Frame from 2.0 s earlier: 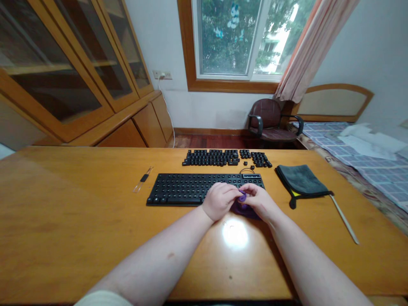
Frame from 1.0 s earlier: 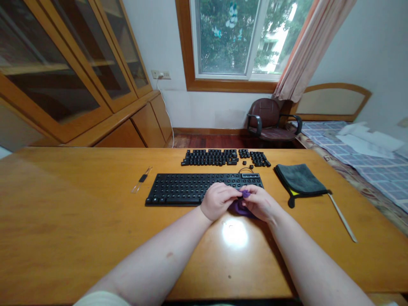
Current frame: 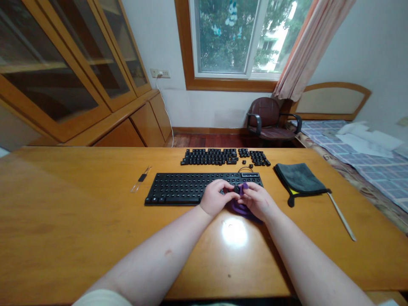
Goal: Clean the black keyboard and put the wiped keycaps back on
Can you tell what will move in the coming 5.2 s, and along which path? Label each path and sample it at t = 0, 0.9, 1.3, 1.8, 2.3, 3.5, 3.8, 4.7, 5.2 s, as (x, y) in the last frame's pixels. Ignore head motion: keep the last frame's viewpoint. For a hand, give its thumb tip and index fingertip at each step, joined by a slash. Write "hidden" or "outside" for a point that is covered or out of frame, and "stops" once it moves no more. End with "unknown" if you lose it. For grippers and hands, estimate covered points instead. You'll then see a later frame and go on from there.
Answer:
purple cloth: (242, 205) (243, 204) (243, 204) (244, 203) (256, 195) (246, 200) (245, 199) (262, 206) (264, 203)
small black keycap: (237, 190) (237, 187) (238, 187) (239, 189) (237, 184) (236, 199) (236, 199) (234, 196) (234, 196)
left hand: (239, 195)/(232, 191) (234, 190)/(235, 189) (235, 190)/(236, 188) (235, 190)/(238, 190) (232, 187)/(235, 186) (236, 204)/(231, 198) stops
right hand: (243, 189)/(240, 187) (240, 189)/(242, 186) (241, 190)/(243, 182) (244, 186)/(243, 182) (250, 190)/(246, 183) (239, 201)/(235, 199) (238, 201)/(236, 199) (259, 176)/(257, 172) (256, 168)/(250, 164)

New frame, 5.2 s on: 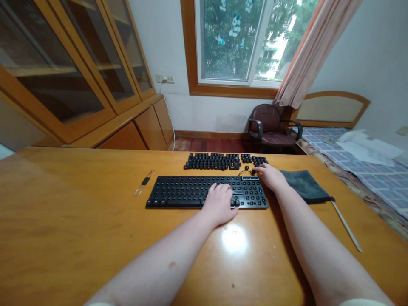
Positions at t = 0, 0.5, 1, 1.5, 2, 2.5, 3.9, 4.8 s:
purple cloth: (268, 210) (270, 207) (272, 203) (262, 198) (255, 197) (247, 201) (246, 205) (248, 202)
small black keycap: (254, 172) (258, 169) (240, 195) (238, 190) (239, 194) stops
left hand: (238, 209)/(233, 201) (237, 208)/(232, 200) (239, 201)/(243, 193) (238, 195)/(240, 186) (242, 200)/(237, 193) (241, 201)/(237, 198) (234, 199)/(238, 200) (238, 200)/(238, 196)
right hand: (258, 174)/(253, 170) (259, 173)/(257, 171) (241, 197)/(243, 190) (251, 193)/(251, 187) (249, 191)/(250, 188) (245, 197)/(242, 196) (240, 198)/(240, 194) (245, 194)/(245, 189)

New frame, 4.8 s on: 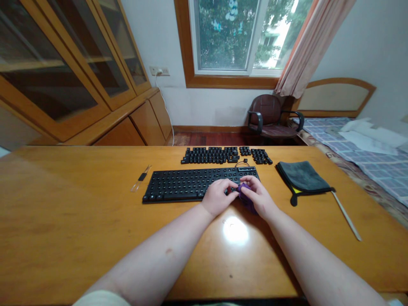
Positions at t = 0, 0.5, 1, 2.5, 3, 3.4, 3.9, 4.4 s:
purple cloth: (245, 195) (248, 197) (250, 195) (251, 204) (249, 204) (248, 204) (247, 194) (248, 194)
left hand: (236, 193)/(236, 189) (238, 191)/(238, 189) (238, 192)/(239, 185) (238, 190)/(243, 183) stops

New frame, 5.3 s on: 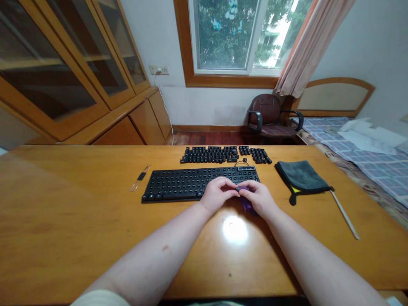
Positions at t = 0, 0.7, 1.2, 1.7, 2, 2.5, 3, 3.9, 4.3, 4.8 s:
purple cloth: (247, 203) (251, 201) (250, 191) (246, 192) (246, 192) (246, 193) (247, 193) (272, 201) (272, 200) (264, 197)
wide black keycap: (259, 162) (259, 162) (259, 162) (259, 162) (259, 162) (259, 162) (259, 162) (259, 162) (259, 165) (243, 173)
left hand: (239, 193)/(236, 190) (234, 186)/(237, 179) (237, 192)/(239, 184) (238, 199)/(238, 190) (238, 199)/(238, 190) (237, 200)/(237, 189) (237, 199)/(237, 190) (238, 196)/(237, 190) (238, 196)/(237, 190) (236, 186)/(236, 176)
right hand: (238, 191)/(236, 188) (245, 184)/(240, 182) (241, 191)/(238, 187) (241, 194)/(237, 190) (241, 194)/(238, 191) (240, 195)/(238, 194) (240, 194)/(239, 192) (262, 166)/(263, 158) (260, 167)/(260, 162) (248, 177)/(246, 170)

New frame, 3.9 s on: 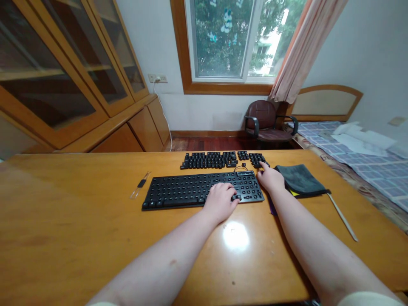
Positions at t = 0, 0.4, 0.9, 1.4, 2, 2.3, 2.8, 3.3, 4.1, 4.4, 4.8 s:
purple cloth: (272, 205) (271, 204) (264, 202) (253, 198) (274, 205) (274, 205) (252, 197) (247, 196) (248, 198) (247, 197) (250, 202)
wide black keycap: (258, 166) (257, 169) (243, 178) (238, 188) (238, 188) (238, 187) (238, 189) (238, 192) stops
left hand: (238, 201)/(237, 195) (238, 201)/(237, 195) (236, 191)/(236, 181) (238, 189)/(238, 191) (237, 189)/(237, 193) (235, 192)/(238, 190) (233, 191)/(238, 189) (235, 194)/(241, 195) (236, 195)/(242, 194) (235, 195)/(240, 199) (237, 194)/(241, 199)
right hand: (260, 170)/(261, 163) (259, 171)/(258, 167) (247, 182)/(245, 175) (242, 195)/(238, 186) (241, 194)/(237, 187) (242, 193)/(238, 187) (251, 191)/(247, 183) (245, 190)/(244, 188) (237, 199)/(239, 186) (236, 199)/(237, 187) (249, 185)/(248, 185)

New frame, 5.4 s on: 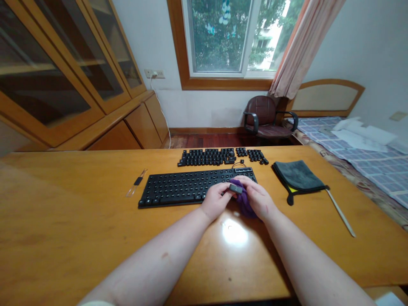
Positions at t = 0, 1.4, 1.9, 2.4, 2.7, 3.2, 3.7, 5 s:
purple cloth: (244, 198) (243, 194) (248, 198) (242, 206) (243, 205) (251, 211) (253, 211) (244, 203)
left hand: (234, 190)/(237, 195) (232, 192)/(236, 192) (229, 189)/(233, 188) (230, 190)/(234, 190) (232, 192)/(235, 192) (232, 192)/(237, 191) (233, 192)/(237, 192) (229, 195)/(235, 195)
right hand: (244, 189)/(234, 185) (236, 191)/(237, 184) (249, 185)/(242, 185) (237, 190)/(243, 189) (233, 192)/(236, 183) (238, 192)/(234, 184) (238, 191)/(233, 184) (233, 192)/(236, 179)

